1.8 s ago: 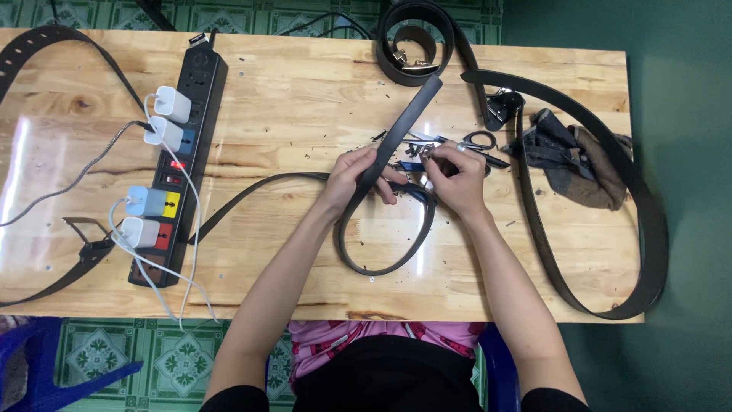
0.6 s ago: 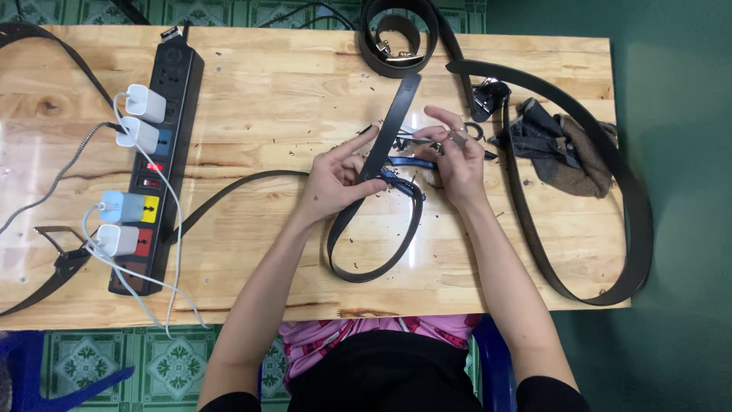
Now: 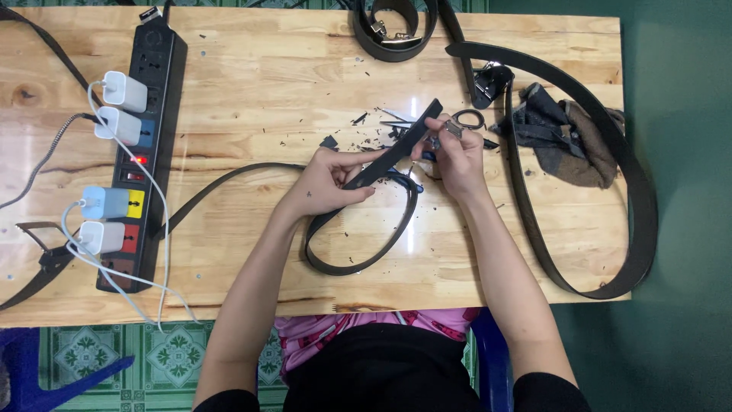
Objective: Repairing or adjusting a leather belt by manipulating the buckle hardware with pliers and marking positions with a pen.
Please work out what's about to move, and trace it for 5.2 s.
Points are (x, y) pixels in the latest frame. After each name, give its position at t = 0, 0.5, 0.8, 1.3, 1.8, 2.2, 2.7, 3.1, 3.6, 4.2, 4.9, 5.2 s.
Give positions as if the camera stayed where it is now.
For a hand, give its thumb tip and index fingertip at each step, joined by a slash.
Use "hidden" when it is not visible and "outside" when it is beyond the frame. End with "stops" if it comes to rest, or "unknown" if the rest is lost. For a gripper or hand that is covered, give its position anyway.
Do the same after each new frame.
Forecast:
black leather belt strap without buckle: (341, 271) (338, 271) (339, 271) (337, 271) (346, 237) (350, 237) (348, 239) (349, 240) (349, 241) (349, 242) (356, 243) (358, 242)
small silver belt buckle: (452, 130) (455, 135) (457, 137) (455, 138) (451, 140) (451, 134) (451, 134) (455, 131) (460, 142) (465, 146) (469, 150) (477, 151)
left hand: (370, 192)/(385, 152) (363, 194)/(384, 157) (363, 194)/(385, 160) (359, 196)/(383, 160) (349, 161)/(354, 140) (358, 149)/(363, 132) (358, 149)/(363, 132) (360, 150)/(365, 133) (373, 160)/(380, 143) (371, 156)/(376, 138) (386, 162)/(392, 148) (358, 141)/(360, 122)
right hand: (441, 131)/(428, 121) (444, 140)/(431, 131) (447, 144)/(433, 135) (446, 144)/(434, 135) (442, 150)/(430, 144) (448, 138)/(431, 134) (445, 136)/(429, 133) (446, 132)/(431, 141) (396, 154)/(438, 140) (427, 130)/(450, 159) (419, 137)/(454, 173) (461, 121)/(457, 157)

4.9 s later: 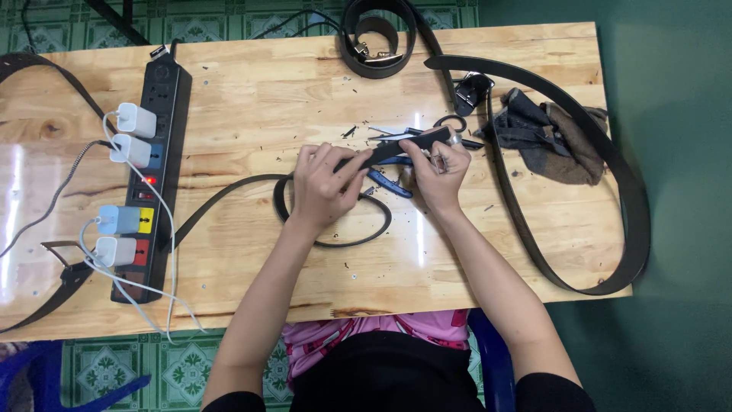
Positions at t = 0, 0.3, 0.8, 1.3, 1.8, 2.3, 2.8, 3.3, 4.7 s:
black leather belt strap without buckle: (345, 245) (346, 243) (342, 240) (342, 239) (337, 231) (353, 246) (379, 260) (365, 244) (203, 245)
small silver belt buckle: (448, 151) (463, 153) (433, 135) (427, 159) stops
black pen: (470, 144) (470, 144) (470, 144) (429, 130) (432, 133) (421, 144) (437, 137) (459, 154) (476, 117)
left hand: (368, 166)/(372, 153) (341, 149)/(342, 131) (321, 147)/(326, 129) (321, 148)/(327, 133) (294, 145)/(279, 121) (313, 152)/(305, 145) (342, 162)/(333, 156) (376, 159)/(358, 156) (390, 161)/(375, 139)
right hand: (401, 142)/(437, 175) (439, 125)/(439, 159) (429, 149)/(436, 127) (433, 148)/(420, 143) (438, 140)/(431, 132) (439, 140)/(432, 134) (456, 126)/(452, 111) (460, 138)/(457, 123) (480, 128)/(477, 113)

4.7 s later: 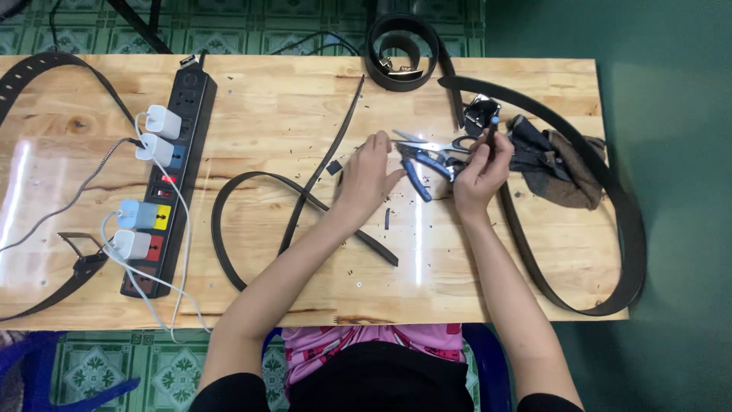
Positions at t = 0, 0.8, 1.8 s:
black pen: (492, 133) (425, 169) (440, 186)
left hand: (401, 173)/(388, 152) (403, 178)/(397, 178) (383, 186)/(379, 200)
right hand: (489, 148)/(486, 133) (413, 170)/(419, 169) (416, 179)/(433, 181)

